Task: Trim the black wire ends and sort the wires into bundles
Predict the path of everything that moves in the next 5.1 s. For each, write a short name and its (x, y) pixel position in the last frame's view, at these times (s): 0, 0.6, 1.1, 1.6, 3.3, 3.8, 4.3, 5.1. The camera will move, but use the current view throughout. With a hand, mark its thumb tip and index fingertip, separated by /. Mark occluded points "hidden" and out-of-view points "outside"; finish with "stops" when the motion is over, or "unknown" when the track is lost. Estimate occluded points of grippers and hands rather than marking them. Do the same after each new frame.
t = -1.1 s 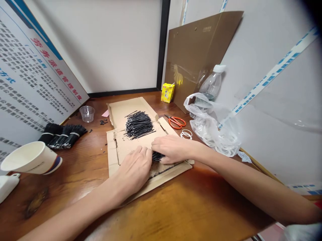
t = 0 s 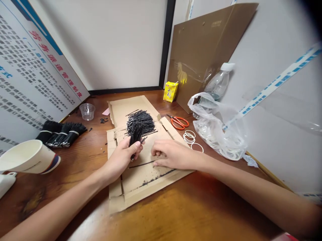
bundle of black wires: (135, 139) (139, 140) (146, 141) (145, 158) (144, 154) (142, 155) (143, 149) (136, 146)
left hand: (143, 141)/(141, 146) (147, 143)/(142, 153) (153, 150)/(151, 155) (157, 161)/(158, 154) (159, 160)/(153, 163) (152, 156)/(154, 160) (154, 158)/(145, 140) (48, 146)/(10, 132)
right hand: (156, 162)/(156, 158) (156, 151)/(156, 152) (156, 141)/(161, 137) (148, 155)/(136, 149) (136, 162)/(123, 143) (134, 154)/(137, 152) (141, 146)/(135, 147) (142, 129)/(147, 137)

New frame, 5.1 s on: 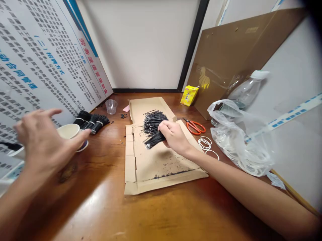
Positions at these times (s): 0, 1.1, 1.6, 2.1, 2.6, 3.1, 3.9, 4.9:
bundle of black wires: (155, 139) hidden (104, 138) (109, 136) stops
white paper cup: (72, 135) (102, 133) (98, 135) (92, 138) stops
single black wire: hidden hidden hidden hidden hidden (158, 136) (167, 151) (165, 148)
single black wire: hidden hidden hidden hidden hidden hidden (158, 134) (162, 143)
left hand: (87, 128)/(65, 113) (111, 141)/(100, 114) (97, 139)/(104, 125) unknown
right hand: (160, 125)/(164, 133) (101, 128)/(112, 127) (161, 115)/(163, 123) (166, 133)/(167, 135) (169, 132)/(169, 134) (170, 131)/(169, 134) (168, 132)/(167, 135) (164, 132)/(164, 135)

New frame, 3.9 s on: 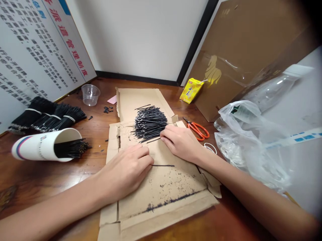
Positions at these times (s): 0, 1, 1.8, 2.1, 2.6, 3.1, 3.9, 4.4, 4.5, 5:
single black wire: (163, 165) (161, 163) (165, 193) (165, 193) (165, 193) hidden hidden hidden hidden hidden
single black wire: (152, 141) (159, 160) (164, 188) (164, 188) (164, 188) hidden hidden hidden hidden hidden
single black wire: hidden hidden (152, 147) (159, 172) (168, 176) (171, 184) (168, 184) stops
left hand: (151, 162)/(150, 170) (148, 157)/(147, 163) (151, 164)/(152, 165) (149, 161)/(147, 169) (159, 182)/(158, 179) (160, 185)/(159, 190) (157, 168)/(155, 146) (153, 163)/(149, 145) (153, 163)/(150, 145) (156, 165)/(151, 144)
right hand: (164, 136)/(163, 140) (160, 137)/(159, 141) (165, 145)/(165, 150) (162, 138)/(159, 142) (169, 160)/(168, 167) (163, 135)/(160, 139) (160, 138)/(157, 138) (163, 143)/(157, 143) (165, 143)/(158, 143) (171, 139)/(164, 141)

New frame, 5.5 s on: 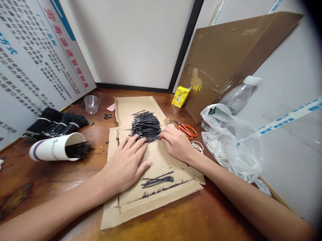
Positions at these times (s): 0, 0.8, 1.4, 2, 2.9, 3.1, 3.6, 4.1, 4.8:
single black wire: hidden hidden hidden (155, 151) (163, 167) (159, 170) hidden hidden hidden
single black wire: hidden hidden hidden hidden (158, 159) (157, 163) (158, 174) (158, 174) hidden
single black wire: hidden hidden hidden hidden hidden hidden (154, 152) (156, 167) (156, 167)
left hand: (151, 162)/(149, 145) (153, 158)/(148, 138) (146, 155)/(146, 150) (145, 154)/(148, 152) (152, 163)/(152, 164) (147, 167)/(153, 169) (148, 160)/(150, 162) (148, 161)/(149, 166) (149, 165)/(148, 171)
right hand: (164, 137)/(160, 141) (162, 138)/(155, 136) (162, 143)/(160, 148) (160, 143)/(159, 147) (171, 158)/(173, 161) (165, 160)/(168, 165) (163, 148)/(163, 153) (164, 141)/(164, 146) (164, 143)/(163, 148)

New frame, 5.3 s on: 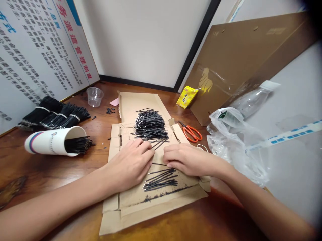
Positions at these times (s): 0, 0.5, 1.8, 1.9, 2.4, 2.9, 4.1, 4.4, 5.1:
single black wire: (159, 164) (163, 171) hidden hidden hidden hidden hidden hidden hidden
single black wire: (158, 145) (166, 167) (171, 169) stops
left hand: (152, 160)/(153, 159) (150, 163)/(156, 166) (147, 159)/(154, 160) stops
right hand: (168, 161)/(169, 168) (165, 144)/(162, 145) (168, 143)/(168, 146) stops

